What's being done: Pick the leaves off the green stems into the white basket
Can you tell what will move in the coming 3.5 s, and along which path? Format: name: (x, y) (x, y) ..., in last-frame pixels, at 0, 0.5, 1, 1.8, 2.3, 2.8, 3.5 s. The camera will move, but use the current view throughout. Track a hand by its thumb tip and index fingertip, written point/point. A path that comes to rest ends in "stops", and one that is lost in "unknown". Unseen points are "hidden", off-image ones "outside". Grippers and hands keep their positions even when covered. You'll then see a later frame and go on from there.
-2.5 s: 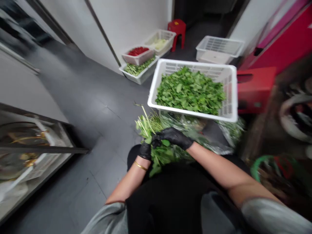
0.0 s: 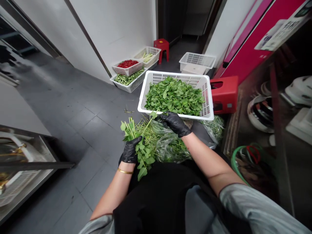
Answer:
bunch of leafy green stems: (139, 143) (138, 142) (144, 139) (143, 139) (146, 142) (142, 146) (141, 146)
left hand: (144, 137)/(142, 139) (141, 136)/(138, 136) (152, 138)/(147, 133) unknown
right hand: (155, 118)/(156, 122) (173, 94)/(173, 99) (150, 132)/(150, 133) (145, 139)/(145, 139) (146, 140)/(146, 139) (161, 125)/(161, 132) (142, 129)/(147, 134)

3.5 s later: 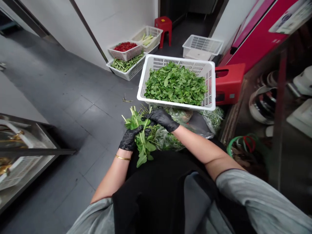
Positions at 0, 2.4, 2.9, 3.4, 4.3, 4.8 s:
bunch of leafy green stems: (139, 134) (144, 133) (148, 135) (145, 133) (139, 136) (145, 136)
left hand: (144, 126)/(144, 124) (152, 136)/(147, 132) (152, 134)/(144, 139) (146, 127)/(148, 127) (142, 129)/(141, 128) (151, 133)/(147, 127)
right hand: (141, 117)/(145, 122) (149, 127)/(152, 129) (149, 137)/(158, 135) unknown

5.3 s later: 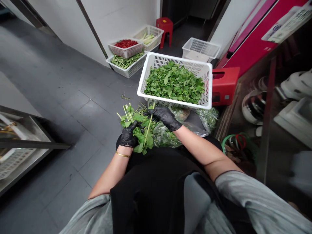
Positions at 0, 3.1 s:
right hand: (146, 110)/(149, 116) (142, 135)/(148, 137)

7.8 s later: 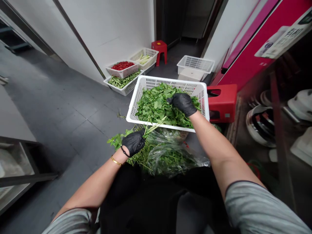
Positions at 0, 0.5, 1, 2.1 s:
bunch of leafy green stems: (135, 136) (137, 138) (140, 135) (135, 146)
left hand: (145, 140)/(146, 137) (145, 140)/(147, 136) (146, 131)/(147, 137) unknown
right hand: (163, 107)/(166, 108) (159, 107)/(160, 107) (169, 107)/(170, 104) (140, 141)/(144, 140)

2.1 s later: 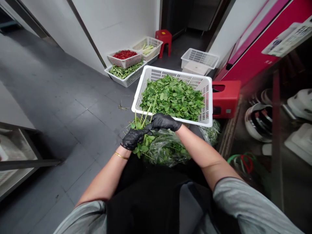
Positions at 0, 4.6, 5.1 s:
bunch of leafy green stems: (143, 133) (134, 136) (134, 144)
right hand: (148, 128)/(152, 128) (141, 148)/(145, 149) unknown

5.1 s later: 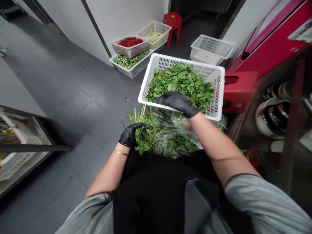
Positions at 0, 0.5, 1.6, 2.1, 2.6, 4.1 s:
bunch of leafy green stems: (140, 133) (147, 132) (145, 131) (135, 133) (146, 132) (132, 127)
left hand: (144, 125)/(147, 128) (151, 128)/(151, 128) (149, 123)/(150, 125) (138, 123)/(143, 123) (150, 128)/(153, 126) (142, 118)/(143, 125)

